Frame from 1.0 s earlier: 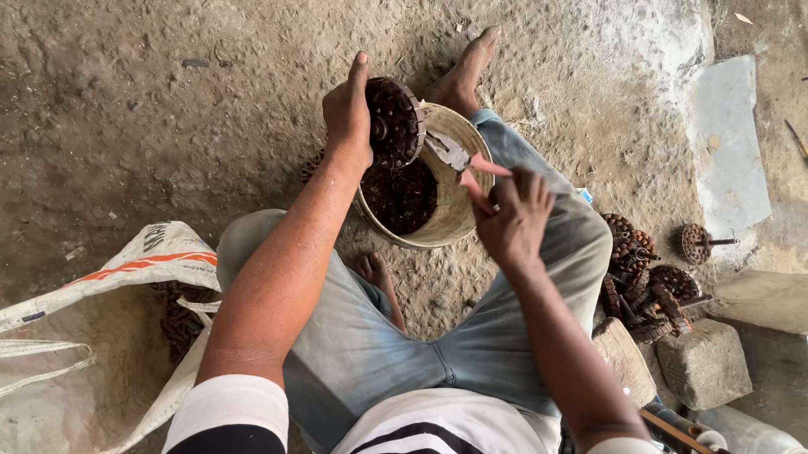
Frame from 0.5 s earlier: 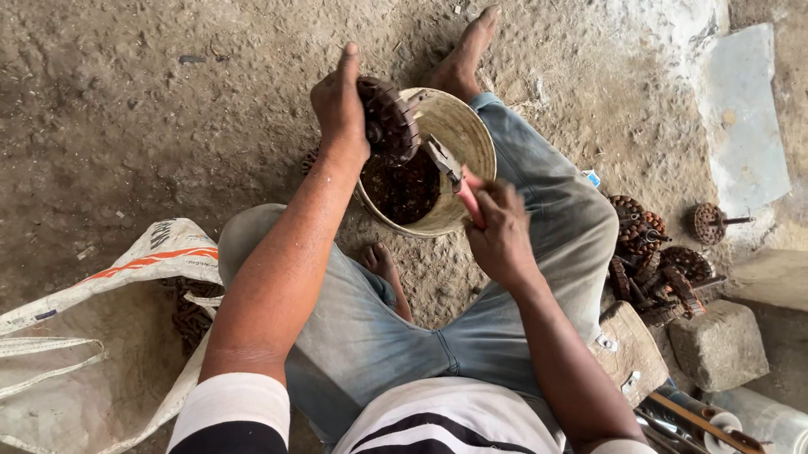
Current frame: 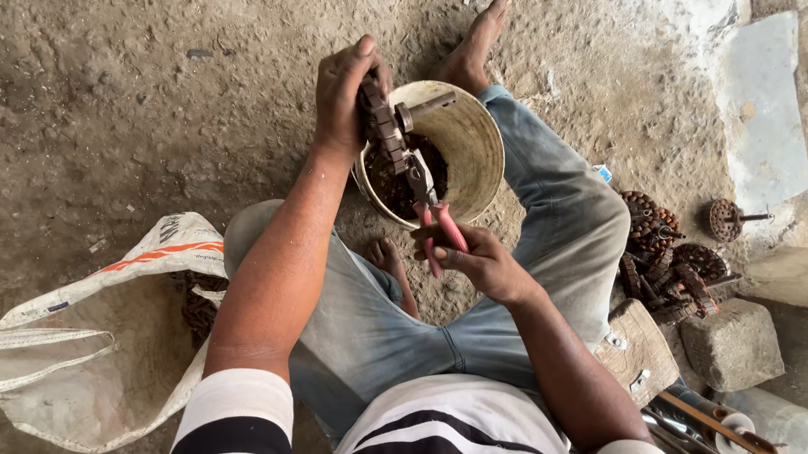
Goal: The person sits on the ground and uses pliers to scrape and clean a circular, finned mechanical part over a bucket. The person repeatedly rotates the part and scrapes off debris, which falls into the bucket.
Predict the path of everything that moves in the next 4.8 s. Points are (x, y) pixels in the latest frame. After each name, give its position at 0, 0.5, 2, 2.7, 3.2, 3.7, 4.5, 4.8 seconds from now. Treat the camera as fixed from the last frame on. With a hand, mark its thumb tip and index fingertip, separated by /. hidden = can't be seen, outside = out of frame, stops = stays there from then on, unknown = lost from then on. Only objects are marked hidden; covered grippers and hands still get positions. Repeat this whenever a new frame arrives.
round finned motor stator with shaft: (385, 126) (403, 132) (399, 148) (408, 150) (406, 131) (380, 116) (400, 123) (396, 145)
red-handled pliers: (429, 207) (455, 177) (456, 199) (463, 200) (472, 180) (447, 196) (448, 215) (451, 211)
left hand: (362, 48)/(374, 83) (397, 55)/(387, 92) (423, 87)/(430, 104) (430, 91)/(409, 120) (405, 50)/(379, 98) (345, 45)/(359, 69) (382, 54)/(390, 84) (411, 78)/(410, 114)
right hand: (436, 252)/(423, 239) (463, 195)/(468, 201) (462, 238)/(453, 207) (474, 224)/(480, 209) (480, 202)/(497, 199) (434, 252)/(429, 230) (462, 280)/(438, 234) (478, 270)/(452, 233)

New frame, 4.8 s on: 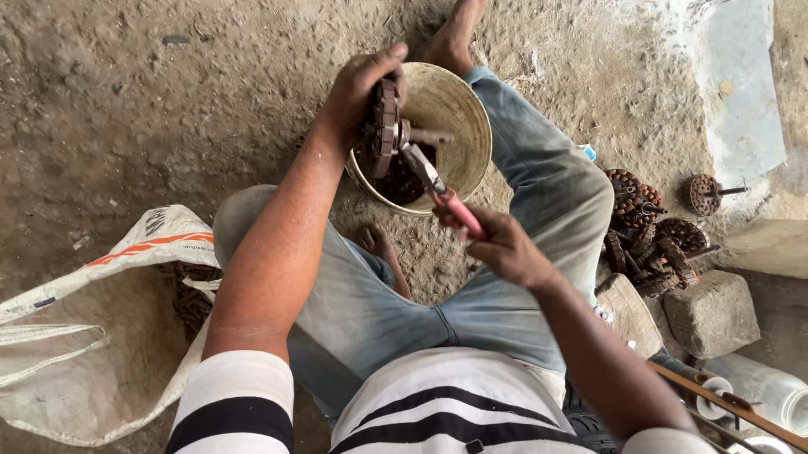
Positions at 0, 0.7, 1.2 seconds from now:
round finned motor stator with shaft: (385, 127) (397, 138) (402, 128)
red-handled pliers: (442, 194) (469, 171) (480, 151)
left hand: (399, 57)/(399, 95) (413, 76)/(396, 101) (401, 54)/(397, 81)
right hand: (471, 252)/(444, 216) (476, 202)/(479, 194) (494, 162)/(508, 144)

